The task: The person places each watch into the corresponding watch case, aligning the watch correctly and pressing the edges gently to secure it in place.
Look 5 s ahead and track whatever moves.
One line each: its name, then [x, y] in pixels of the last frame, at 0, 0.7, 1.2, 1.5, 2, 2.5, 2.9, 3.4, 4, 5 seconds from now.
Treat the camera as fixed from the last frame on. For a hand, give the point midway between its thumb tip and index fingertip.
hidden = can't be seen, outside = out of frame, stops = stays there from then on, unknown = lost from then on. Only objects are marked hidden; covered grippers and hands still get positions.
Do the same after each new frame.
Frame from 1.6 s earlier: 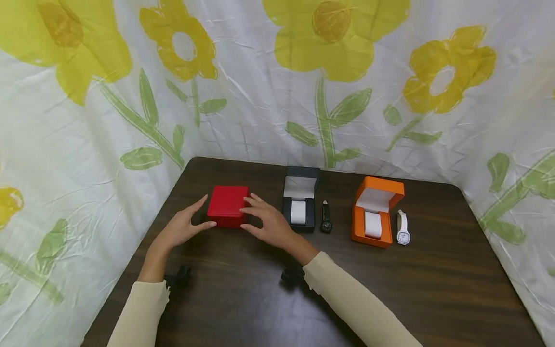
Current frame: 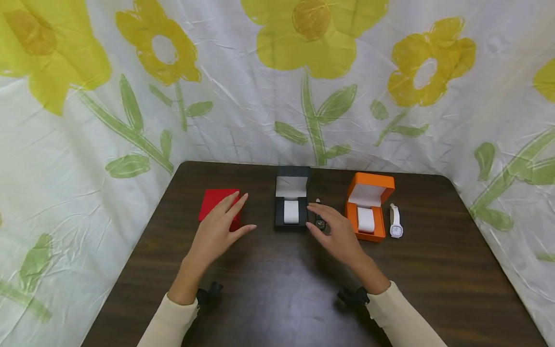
black wristwatch: [320, 221] [320, 221] [320, 217] [320, 217] [320, 217] [320, 219] [320, 212] stops
left hand: [246, 212] [271, 212] [281, 210] [282, 210] [282, 211] stops
right hand: [303, 216] [316, 219] [318, 222] [317, 221] [316, 222] [316, 225] [317, 215] [319, 212] stops

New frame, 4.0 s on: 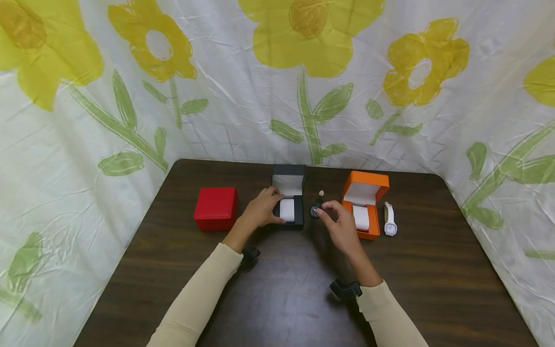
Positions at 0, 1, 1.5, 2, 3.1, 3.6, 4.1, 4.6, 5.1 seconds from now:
white watch cushion: [287, 210] [286, 209] [286, 207] [285, 208] [287, 204] [297, 215] [298, 218] [298, 214] [296, 210]
left hand: [282, 209] [282, 211] [281, 209] [281, 209] [283, 205] [293, 215] [296, 218] [296, 214] [295, 210]

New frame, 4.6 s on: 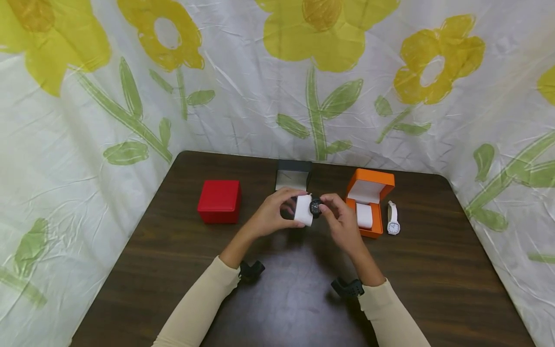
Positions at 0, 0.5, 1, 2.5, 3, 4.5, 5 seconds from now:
black wristwatch: [316, 207] [313, 207] [314, 205] [312, 200] [320, 197] [313, 196] [312, 194]
white watch cushion: [304, 210] [302, 206] [303, 205] [300, 198] [302, 204] [304, 201] [303, 199]

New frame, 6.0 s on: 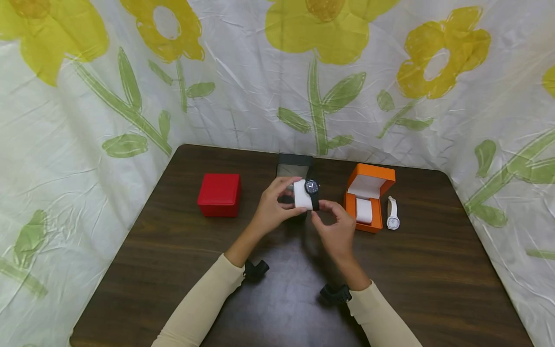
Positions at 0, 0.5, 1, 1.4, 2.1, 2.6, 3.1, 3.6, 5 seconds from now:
black wristwatch: [312, 190] [314, 190] [313, 191] [315, 190] [313, 190] [313, 187] [314, 189] [311, 199] [318, 208]
white watch cushion: [303, 195] [304, 196] [302, 196] [305, 196] [303, 196] [304, 194] [303, 193] [300, 202] [307, 214]
left hand: [300, 194] [302, 195] [300, 195] [302, 195] [300, 194] [301, 192] [302, 193] [296, 201] [302, 214]

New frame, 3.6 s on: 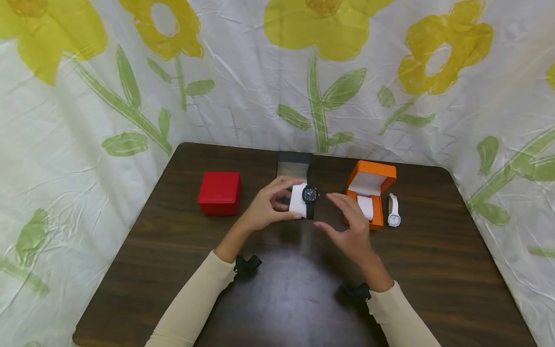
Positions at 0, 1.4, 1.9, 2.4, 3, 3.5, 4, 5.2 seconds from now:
black wristwatch: [310, 198] [318, 207] [318, 207] [317, 207] [313, 206] stops
white watch cushion: [300, 200] [307, 212] [307, 212] [307, 212] [303, 212] [305, 214] [308, 218] [309, 212]
left hand: [296, 199] [301, 212] [302, 213] [302, 213] [298, 211] [300, 214] [303, 218] [303, 213]

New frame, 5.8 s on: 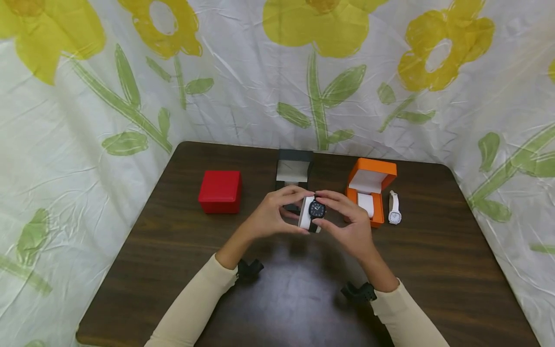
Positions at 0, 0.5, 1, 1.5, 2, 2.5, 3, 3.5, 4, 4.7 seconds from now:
black wristwatch: [317, 211] [316, 213] [314, 210] [313, 209] [312, 209] [311, 208] [309, 200] [303, 193] [298, 189] [294, 190]
white watch cushion: [310, 214] [312, 213] [312, 211] [311, 210] [310, 210] [309, 209] [305, 201] [300, 195] [296, 191] [293, 193]
left hand: [307, 215] [308, 214] [307, 212] [306, 210] [305, 210] [303, 208] [298, 202] [293, 195] [290, 190] [287, 191]
right hand: [314, 212] [313, 215] [316, 210] [317, 211] [316, 208] [311, 210] [309, 203] [305, 197] [299, 191] [295, 192]

